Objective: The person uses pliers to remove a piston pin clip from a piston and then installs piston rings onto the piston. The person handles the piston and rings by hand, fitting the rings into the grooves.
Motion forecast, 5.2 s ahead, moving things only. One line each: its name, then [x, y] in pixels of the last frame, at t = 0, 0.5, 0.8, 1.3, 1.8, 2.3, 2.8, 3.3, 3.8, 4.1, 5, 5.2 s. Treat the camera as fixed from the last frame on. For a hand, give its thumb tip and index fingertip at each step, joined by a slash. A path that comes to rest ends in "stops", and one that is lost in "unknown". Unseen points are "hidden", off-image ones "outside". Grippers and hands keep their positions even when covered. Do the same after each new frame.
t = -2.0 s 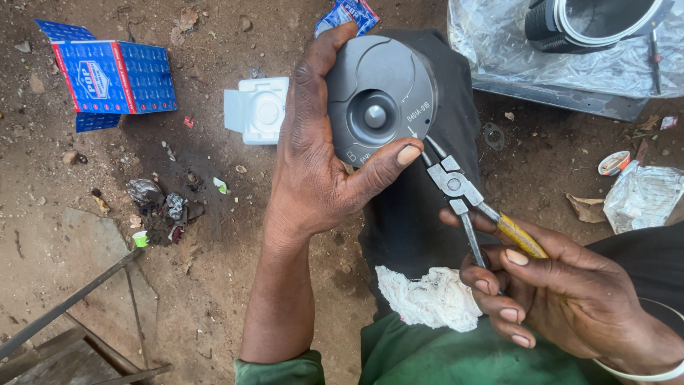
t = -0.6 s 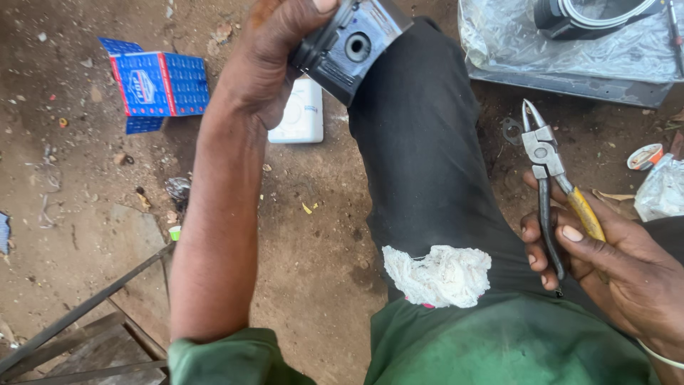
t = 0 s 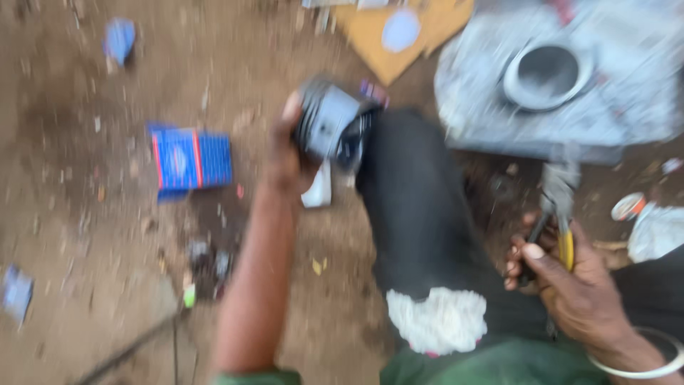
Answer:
grey metal piston: [333, 123] [523, 195] [501, 178] [497, 189] [503, 187] [493, 188] [494, 180] [492, 178] [493, 177] [492, 186] [488, 158] [427, 176]
circlip pliers with yellow and black handles: [558, 203] outside outside outside outside [669, 316] [667, 318] outside [656, 292] [679, 331] [617, 172] [544, 143]
left hand: [292, 103]/[320, 79] [424, 222]/[489, 120] [410, 140]/[481, 126] [456, 175]/[509, 135] [469, 177]/[517, 135] [461, 177]/[507, 142] [462, 171]/[500, 142] [465, 169]/[504, 143] [466, 170]/[498, 143] [466, 172]/[499, 148] [473, 177]/[455, 126] [419, 182]/[430, 119]
right hand: [527, 241]/[525, 209] [557, 211]/[654, 188] [624, 202]/[634, 179] outside/[683, 263] [646, 275]/[620, 239] [606, 298]/[603, 249] [620, 302]/[597, 252] [637, 304]/[622, 258] [592, 280]/[586, 241] [619, 293]/[603, 249] [576, 167]/[558, 171] [523, 149]/[496, 158]

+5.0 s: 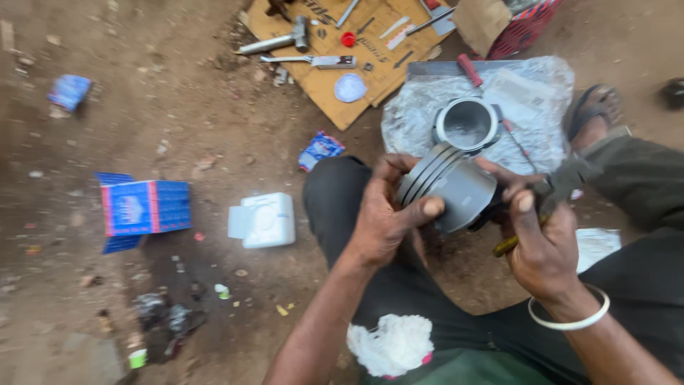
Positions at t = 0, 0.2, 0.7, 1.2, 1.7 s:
grey metal piston: [449, 188] [401, 202] [343, 154] [352, 161] [351, 159]
circlip pliers with yellow and black handles: [545, 198] [490, 176] [485, 225] [454, 217] [461, 235]
left hand: [438, 204]/[420, 163] [397, 204]/[400, 156] [367, 160]/[309, 119] [381, 173]/[320, 124] [394, 181]/[313, 121]
right hand: [515, 195]/[503, 199] [475, 180]/[455, 189] [484, 270]/[469, 226] [452, 265]/[433, 221] [463, 295]/[446, 240]

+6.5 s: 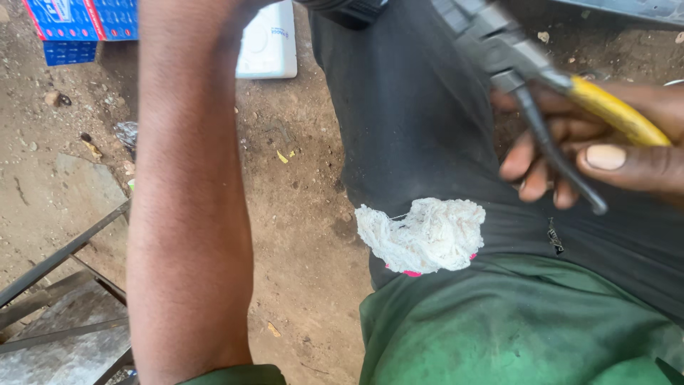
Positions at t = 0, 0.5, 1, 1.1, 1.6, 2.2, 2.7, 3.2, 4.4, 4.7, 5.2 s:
circlip pliers with yellow and black handles: [524, 70] [560, 25] outside outside [641, 129] [487, 200] [493, 121] [479, 119] [488, 121] [476, 124] [467, 121]
right hand: [583, 148]/[515, 89] [466, 62]/[527, 20] outside [482, 23]/outside [617, 258]/[581, 159] [509, 275]/[510, 191] [537, 212]/[490, 134] [534, 191]/[480, 139] [579, 196]/[496, 139] [600, 158]/[487, 143] [572, 156]/[472, 148]

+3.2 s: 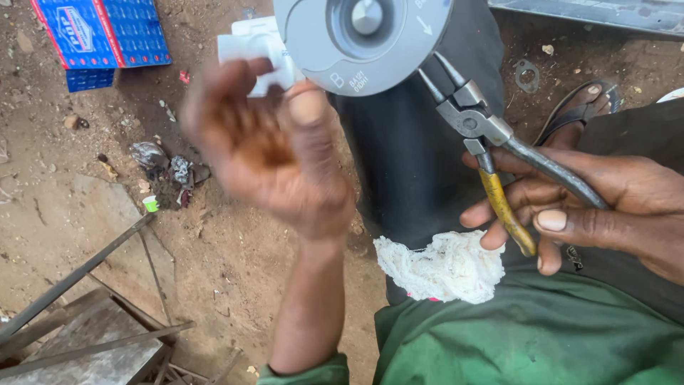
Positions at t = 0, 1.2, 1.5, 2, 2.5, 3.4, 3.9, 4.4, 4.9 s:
grey metal piston: [363, 27] [363, 27] [363, 27] [359, 32] [367, 31] [353, 12] [356, 5] [359, 6] [356, 20]
circlip pliers with yellow and black handles: [483, 139] [493, 146] [481, 146] [472, 145] [472, 149] [586, 17] [621, 5] [644, 202] [584, 180]
left hand: [318, 105]/[251, 77] [451, 125]/[461, 159] [433, 138]/[442, 161] [445, 61]/outside [429, 65]/outside [379, 5]/outside outside [404, 70]/outside [415, 86]/outside
right hand: [541, 212]/[485, 158] [586, 220]/[501, 159] [606, 183]/[493, 162] [577, 182]/[478, 169] [552, 205]/[484, 175] [456, 94]/[527, 24] [520, 51]/[566, 12] [580, 219]/[595, 192] [549, 192]/[545, 168]

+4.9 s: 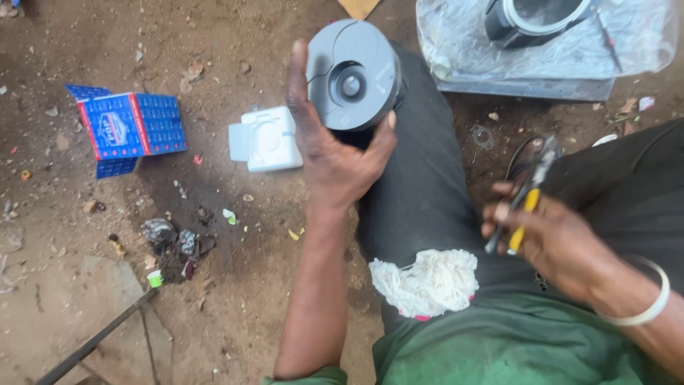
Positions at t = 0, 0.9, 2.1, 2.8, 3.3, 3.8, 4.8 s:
grey metal piston: [353, 77] [349, 79] [355, 78] [361, 79] [361, 78] [360, 80] [367, 79]
circlip pliers with yellow and black handles: [529, 192] [449, 163] [437, 163] [438, 164] [441, 164] [442, 163] [447, 161]
left hand: [393, 119]/[301, 62] [379, 132]/[321, 64] [384, 132]/[327, 62] [381, 127]/[328, 64] [388, 120]/[330, 55] [397, 112]/[326, 51] [397, 109]/[326, 51]
right hand: [505, 202]/[501, 189] [495, 214]/[456, 180] [487, 206]/[426, 185] [492, 206]/[432, 183] [494, 204]/[440, 181] [496, 202]/[435, 181] [483, 213]/[447, 174]

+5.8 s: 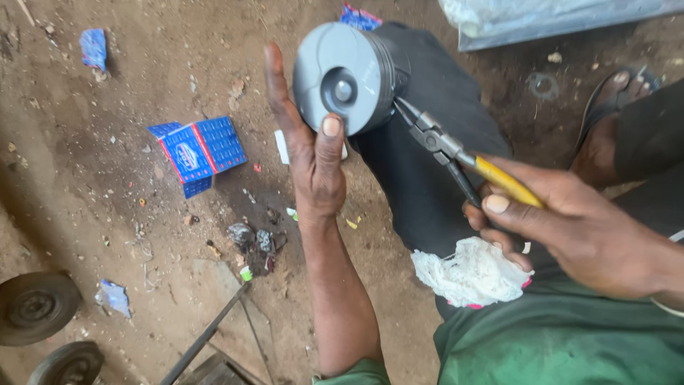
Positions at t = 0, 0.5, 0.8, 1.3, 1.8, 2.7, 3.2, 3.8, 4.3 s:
grey metal piston: [347, 80] [330, 88] [322, 92] [320, 97] stops
circlip pliers with yellow and black handles: [451, 156] [448, 151] [429, 159] [430, 158] [425, 162] [424, 161] [425, 162] [424, 165] [428, 159]
left hand: [336, 126]/[279, 71] [327, 123]/[266, 69] [321, 125]/[262, 72] [319, 128]/[259, 67] [320, 131]/[263, 70] stops
right hand: [495, 207]/[471, 200] [478, 202]/[458, 176] [497, 188]/[431, 179] [489, 188]/[431, 181] [485, 192]/[421, 181] [487, 189]/[420, 181] [489, 188]/[420, 182] [484, 194]/[417, 182] [488, 187]/[426, 179]

